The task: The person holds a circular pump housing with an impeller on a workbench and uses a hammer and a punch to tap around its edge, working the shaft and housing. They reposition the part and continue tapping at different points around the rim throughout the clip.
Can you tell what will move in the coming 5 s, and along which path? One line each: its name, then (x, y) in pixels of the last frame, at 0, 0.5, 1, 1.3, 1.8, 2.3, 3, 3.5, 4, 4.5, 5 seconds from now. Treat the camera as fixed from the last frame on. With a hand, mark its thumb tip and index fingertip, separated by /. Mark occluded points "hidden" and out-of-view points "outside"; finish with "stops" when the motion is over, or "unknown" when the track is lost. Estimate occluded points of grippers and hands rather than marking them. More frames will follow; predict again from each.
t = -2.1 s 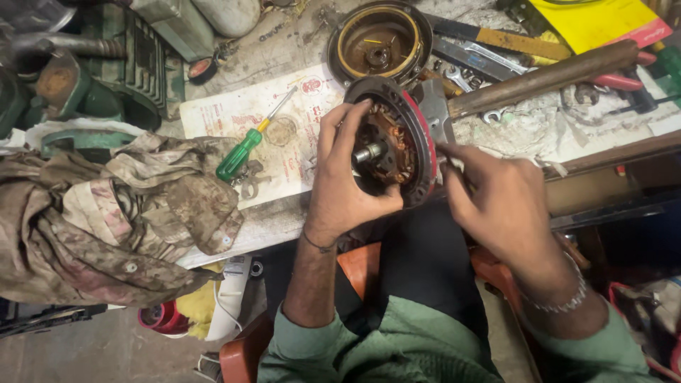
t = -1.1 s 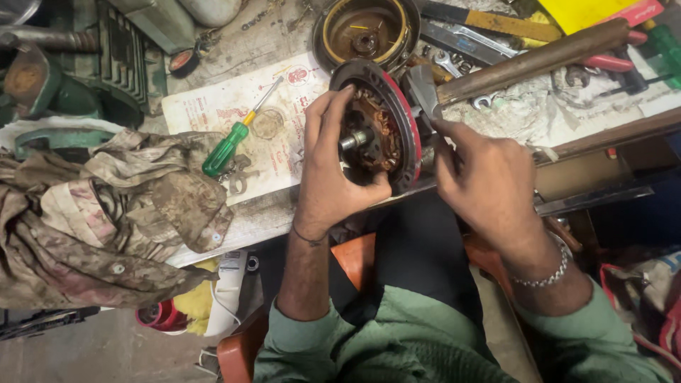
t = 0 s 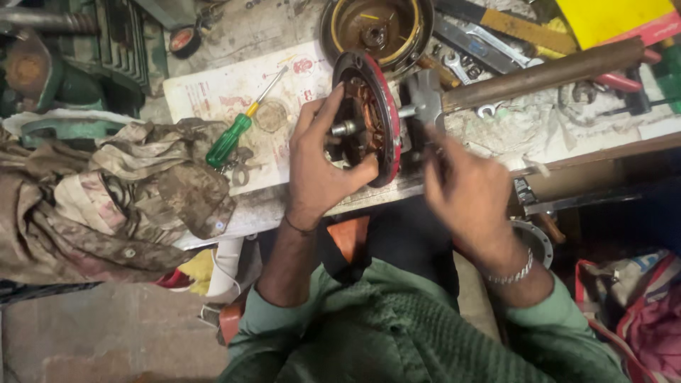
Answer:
thin metal hand file: (426, 130) (415, 126) (413, 141) (417, 125) (413, 121) (417, 126) (413, 125) (412, 128) (409, 127) (413, 135) (417, 128)
left hand: (371, 156)/(343, 85) (367, 156)/(338, 94) (376, 146)/(338, 84) (374, 143)/(337, 88) (378, 153)/(336, 98) (379, 157)/(345, 92) (378, 141)/(347, 80) (378, 135)/(345, 81) (377, 132)/(341, 80) (373, 132)/(341, 80) (374, 138)/(341, 82)
right hand: (427, 158)/(430, 132) (422, 161)/(425, 133) (415, 171)/(414, 137) (417, 169)/(419, 134) (417, 167)/(419, 133) (422, 168)/(423, 140) (418, 166)/(422, 139) (416, 171)/(417, 138) (412, 176)/(415, 142) (414, 180)/(414, 145) (421, 168)/(419, 137)

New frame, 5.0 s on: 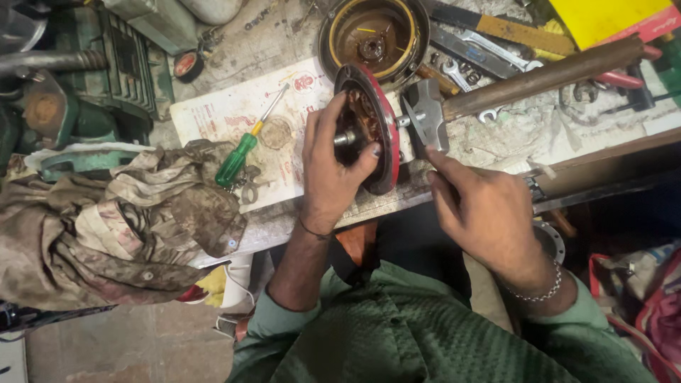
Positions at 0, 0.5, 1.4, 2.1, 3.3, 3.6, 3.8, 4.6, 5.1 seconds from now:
red-rimmed circular housing with shaft: (369, 129) (368, 130) (371, 136) (376, 134) (379, 131) stops
thin metal hand file: (419, 134) (422, 122) (418, 138) (416, 127) (429, 136) (431, 133) (435, 142) (434, 137) (435, 132)
left hand: (377, 147)/(342, 94) (375, 163)/(345, 95) (381, 175)/(349, 104) (387, 169)/(353, 99) (392, 161)/(357, 96) (394, 162)/(358, 97) (395, 163)/(359, 98) stops
right hand: (426, 173)/(422, 144) (435, 159)/(433, 133) (432, 179)/(428, 148) (428, 166)/(429, 135) (443, 170)/(440, 142) (450, 168)/(449, 142) (444, 172)/(444, 147) (446, 169)/(445, 142) (449, 168)/(446, 137)

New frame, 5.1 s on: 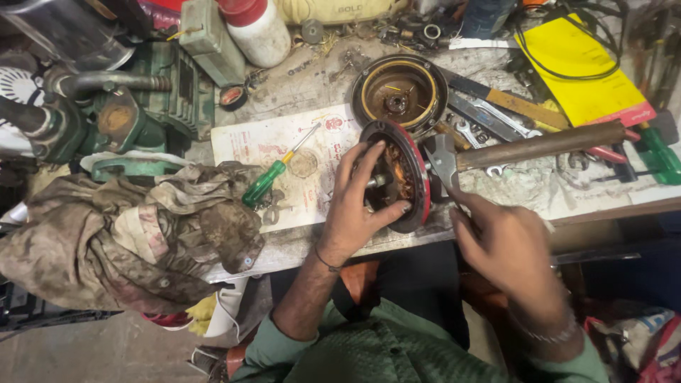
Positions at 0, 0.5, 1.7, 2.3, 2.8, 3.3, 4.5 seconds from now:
thin metal hand file: (443, 181) (439, 173) (444, 184) (444, 181) (438, 186) (437, 201) (446, 178)
left hand: (407, 208)/(379, 143) (408, 208)/(381, 144) (412, 210)/(383, 145) (410, 214)/(381, 147) (407, 213)/(379, 148) (404, 214)/(377, 148) (399, 208)/(366, 147)

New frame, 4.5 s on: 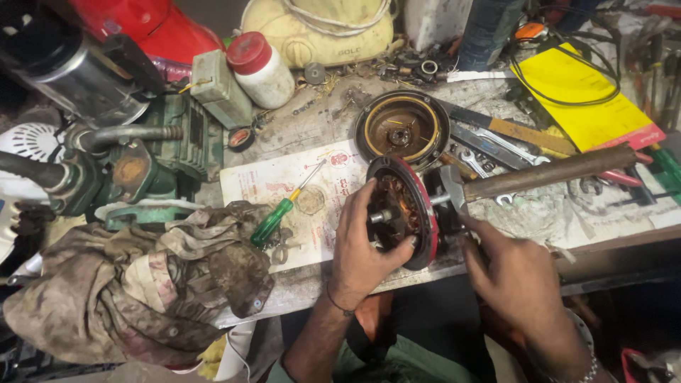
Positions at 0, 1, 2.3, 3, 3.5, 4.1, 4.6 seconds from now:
thin metal hand file: (455, 206) (446, 228) (436, 213) (458, 219) (451, 231) (452, 220) (462, 223)
right hand: (465, 244)/(464, 215) (455, 259)/(453, 228) (453, 253)/(451, 222) (465, 243)/(463, 214) (460, 251)/(455, 220) (461, 242)/(459, 220) (461, 240)/(460, 216)

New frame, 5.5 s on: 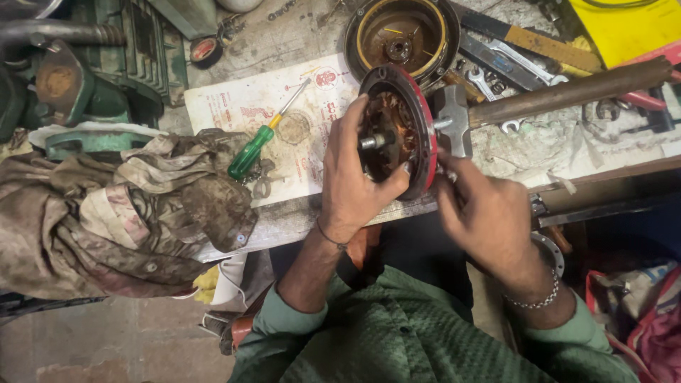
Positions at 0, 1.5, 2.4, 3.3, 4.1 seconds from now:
thin metal hand file: (443, 162) (446, 131) (435, 160) (445, 133) (440, 139)
left hand: (402, 167)/(361, 97) (399, 172)/(386, 94) (400, 152)/(375, 93) (405, 138)/(370, 94) (398, 134)/(362, 101)
right hand: (440, 180)/(443, 150) (445, 168)/(452, 145) (437, 182)/(438, 155) (449, 166)/(454, 144) (446, 173)/(449, 146)

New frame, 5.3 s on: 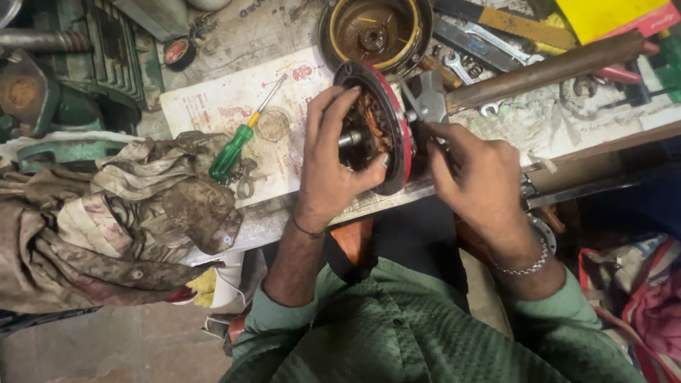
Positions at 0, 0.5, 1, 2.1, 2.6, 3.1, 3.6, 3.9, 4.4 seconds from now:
thin metal hand file: (418, 114) (415, 108) (420, 112) (408, 155) (403, 154) (399, 153) (399, 158) (428, 118) (431, 111)
left hand: (380, 159)/(355, 90) (381, 161)/(356, 93) (384, 170)/(360, 102) (375, 181)/(367, 119) (373, 170)/(359, 101) (366, 155)/(344, 85) (370, 139)/(339, 82) (363, 137)/(339, 85) (370, 146)/(336, 83)
right hand: (431, 149)/(428, 127) (430, 144)/(426, 124) (429, 151)/(428, 128) (419, 174)/(413, 147) (413, 171)/(408, 147) (406, 168)/(404, 138) (406, 168)/(404, 140) (431, 158)/(426, 137) (433, 158)/(434, 119)

